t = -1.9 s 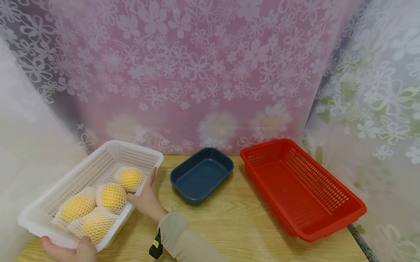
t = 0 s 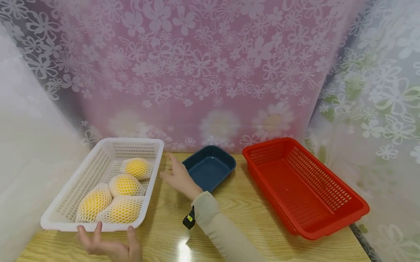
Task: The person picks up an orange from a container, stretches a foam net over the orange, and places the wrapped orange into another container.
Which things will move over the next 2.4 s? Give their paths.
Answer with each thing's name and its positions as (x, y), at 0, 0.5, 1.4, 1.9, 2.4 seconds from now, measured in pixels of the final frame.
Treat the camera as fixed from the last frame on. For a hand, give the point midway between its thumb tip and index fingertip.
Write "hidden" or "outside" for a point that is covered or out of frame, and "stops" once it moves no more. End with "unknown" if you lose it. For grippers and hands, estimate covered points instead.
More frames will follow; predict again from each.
left hand: (120, 223) (177, 204) (193, 191) (190, 184) (187, 172)
right hand: (169, 160) (214, 153) (234, 164) (234, 167) (233, 169)

